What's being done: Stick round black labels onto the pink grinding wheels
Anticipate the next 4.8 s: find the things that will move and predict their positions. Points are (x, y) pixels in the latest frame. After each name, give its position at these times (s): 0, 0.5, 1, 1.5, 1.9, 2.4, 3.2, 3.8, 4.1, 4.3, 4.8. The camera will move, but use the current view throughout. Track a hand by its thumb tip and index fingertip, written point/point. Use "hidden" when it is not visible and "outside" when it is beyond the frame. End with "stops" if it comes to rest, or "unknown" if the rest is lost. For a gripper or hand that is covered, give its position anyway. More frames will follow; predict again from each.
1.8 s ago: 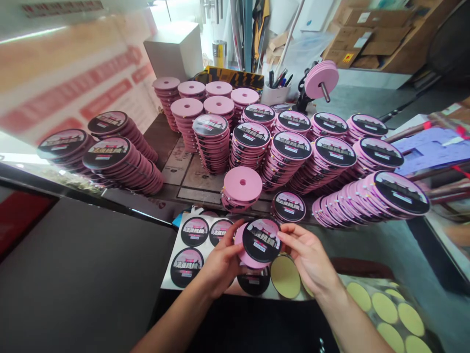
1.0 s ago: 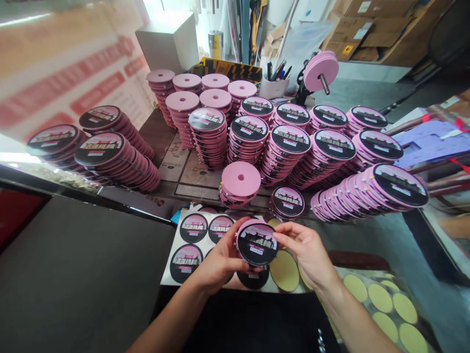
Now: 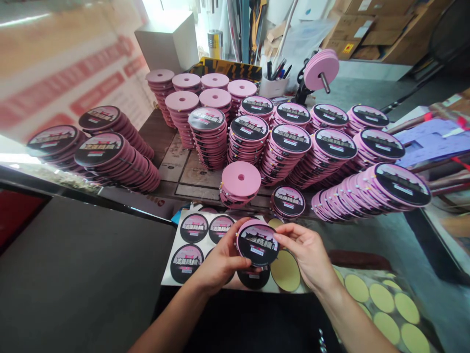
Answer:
pink grinding wheel: (257, 243) (256, 243) (257, 242) (255, 239) (294, 198) (288, 196) stops
pink grinding wheel: (241, 178) (241, 178) (241, 178) (241, 178) (241, 178) (241, 178) (241, 178) (241, 178) (241, 178) (241, 178) (240, 206)
round black label: (258, 243) (257, 243) (258, 242) (255, 239) (294, 198) (288, 196) stops
round black label: hidden hidden hidden hidden (255, 227) (255, 227) (271, 232) (267, 227) (294, 223) (253, 180) (240, 206)
glossy sheet of round labels: (228, 253) (228, 253) (228, 253) (228, 253) (228, 253) (228, 253) (243, 253) stops
left hand: (255, 267)/(250, 220) (255, 266)/(250, 219) (256, 257)/(249, 218) (253, 237)/(248, 219) (258, 237)/(262, 220) (262, 246)/(268, 222) (264, 239)/(272, 217) (258, 225)/(265, 214) (246, 223)/(250, 217) (223, 203)/(214, 186) (233, 216)/(222, 187)
right hand: (272, 234)/(275, 234) (272, 235)/(275, 234) (272, 233)/(273, 234) (267, 233)/(270, 219) (306, 192)/(302, 188) (288, 231)/(285, 220) (279, 228)/(273, 223) (276, 239)/(269, 239) (302, 227)/(301, 225) (272, 173)/(275, 171) (263, 196)/(266, 192)

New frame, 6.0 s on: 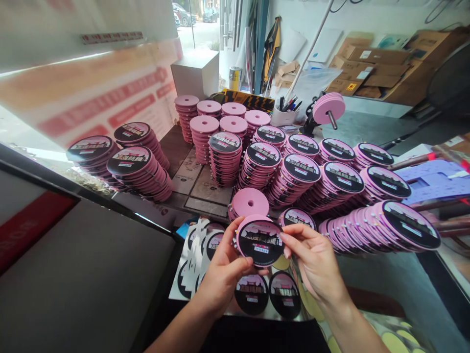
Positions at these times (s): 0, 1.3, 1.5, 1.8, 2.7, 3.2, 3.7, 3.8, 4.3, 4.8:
pink grinding wheel: (259, 241) (259, 241) (258, 241) (258, 242) (303, 220) stops
round black label: (260, 242) (259, 242) (259, 242) (259, 241) (303, 220) stops
round black label: (285, 295) (285, 295) (285, 295) (285, 295) (285, 295) (285, 295) (285, 295) (285, 295) (286, 294) (306, 289)
glossy sheet of round labels: (250, 275) (250, 275) (250, 275) (250, 275) (250, 275) (254, 268) (253, 270) (252, 271) (252, 272) (241, 264)
left hand: (257, 259)/(246, 220) (255, 258)/(245, 219) (255, 258)/(245, 219) (256, 257)/(244, 219) (255, 259)/(266, 245) (285, 274)/(293, 256) (282, 278)/(290, 264) (281, 278)/(290, 264) (283, 276)/(288, 262) (261, 256)/(270, 249)
right hand: (280, 235)/(283, 232) (279, 235)/(282, 232) (279, 236)/(282, 233) (277, 235)/(279, 233) (320, 213)/(315, 213) (294, 273)/(293, 262) (293, 282)/(287, 273) (293, 282)/(287, 275) (293, 281)/(288, 280) (330, 281)/(326, 280)

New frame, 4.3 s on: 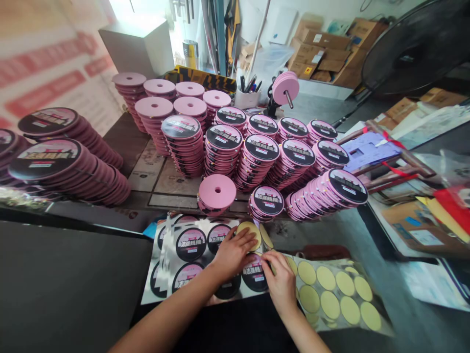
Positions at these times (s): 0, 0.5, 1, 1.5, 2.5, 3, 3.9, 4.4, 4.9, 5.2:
pink grinding wheel: (217, 190) (217, 190) (216, 196) (213, 216) (213, 219) (213, 220) (269, 201) stops
round black label: (256, 273) (268, 268) (212, 195) (209, 216) (211, 220) (212, 221) (269, 201) stops
glossy sheet of round labels: (224, 261) (206, 259) (189, 260) (189, 260) (189, 260) (189, 260) (189, 260) (189, 260) (227, 250) (225, 253)
left hand: (256, 257)/(259, 242) (232, 244)/(240, 235) (198, 204)/(199, 187) (199, 235)/(194, 203) (204, 236)/(195, 204) (205, 239)/(194, 207) (233, 244)/(232, 219) (247, 246)/(253, 228) (254, 255)/(258, 235) (254, 256)/(257, 235)
right hand: (264, 258)/(260, 258) (288, 253)/(284, 253) (224, 188)/(229, 184) (223, 203)/(229, 199) (224, 207)/(231, 204) (226, 209)/(231, 205) (276, 194)/(277, 191) (278, 224)/(274, 221) (260, 249)/(257, 241) (262, 250)/(257, 249)

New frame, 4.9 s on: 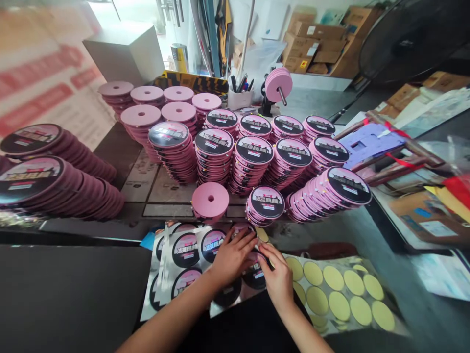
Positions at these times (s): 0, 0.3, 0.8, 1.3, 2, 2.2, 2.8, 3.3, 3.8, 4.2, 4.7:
pink grinding wheel: (211, 199) (211, 199) (211, 199) (211, 199) (211, 199) (211, 199) (208, 225) (212, 231) stops
round black label: (255, 271) (255, 271) (255, 271) (254, 273) (233, 243) (202, 209) (199, 229) (206, 232) (209, 232) (210, 231) (212, 231)
left hand: (255, 262)/(258, 241) (255, 264)/(257, 241) (255, 263)/(257, 243) (254, 263)/(257, 243) (218, 265)/(231, 258) (193, 233)/(197, 222) (190, 242)/(183, 213) (197, 259)/(189, 216) (200, 252)/(188, 216) stops
right hand: (261, 256)/(258, 247) (263, 257)/(258, 256) (262, 259)/(257, 256) (262, 258)/(258, 256) (254, 236)/(256, 234) (221, 198)/(225, 194) (214, 214)/(221, 210) (219, 221)/(225, 216) (221, 220)/(227, 216) (222, 220)/(227, 217) (221, 221)/(225, 211)

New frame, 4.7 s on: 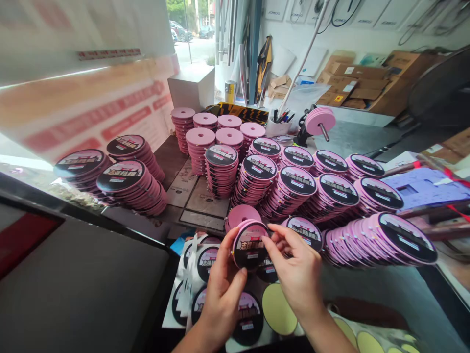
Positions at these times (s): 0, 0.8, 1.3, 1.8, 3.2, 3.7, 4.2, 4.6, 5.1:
pink grinding wheel: (250, 246) (308, 230) stops
pink grinding wheel: (243, 217) (243, 217) (243, 217) (243, 217) (243, 217) (245, 220) (238, 229) (243, 243) (244, 244)
round black label: (251, 246) (309, 230) stops
round black label: (271, 267) (271, 267) (271, 267) (271, 267) (269, 266) (266, 279) (240, 236) (244, 244) (244, 245)
left hand: (248, 264)/(237, 230) (251, 268)/(263, 257) (269, 293)/(280, 269) (268, 273)/(272, 252) (257, 264)/(263, 253) (242, 227)/(232, 210) (237, 239)/(225, 218) (234, 264)/(229, 226) (238, 268)/(227, 227)
right hand: (265, 239)/(267, 230) (325, 224)/(324, 220) (282, 262)/(280, 256) (280, 257)/(279, 253) (280, 258)/(278, 261) (281, 267)/(278, 271) (258, 229)/(261, 229) (262, 244)/(268, 241) (263, 246)/(268, 243)

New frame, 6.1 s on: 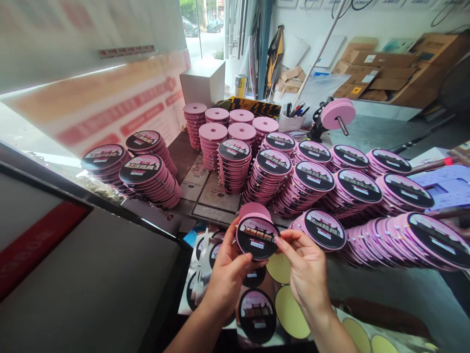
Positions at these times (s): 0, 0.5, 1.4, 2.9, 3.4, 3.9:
pink grinding wheel: (257, 236) (258, 235) (330, 223) stops
round black label: (258, 237) (259, 235) (330, 223) stops
round black label: (253, 273) (253, 273) (253, 273) (255, 263) (255, 262) (269, 255)
glossy sheet of round labels: (253, 290) (253, 290) (253, 290) (255, 283) (257, 281) (254, 284)
left hand: (255, 252)/(240, 220) (253, 253)/(242, 222) (259, 259)/(269, 250) (251, 260)/(254, 246) (255, 252)/(256, 242) (234, 227)/(234, 219)
right hand: (277, 237)/(280, 236) (273, 232)/(276, 230) (351, 234)/(353, 227) (259, 249)/(259, 253) (263, 249)/(259, 254) (275, 259)/(270, 259)

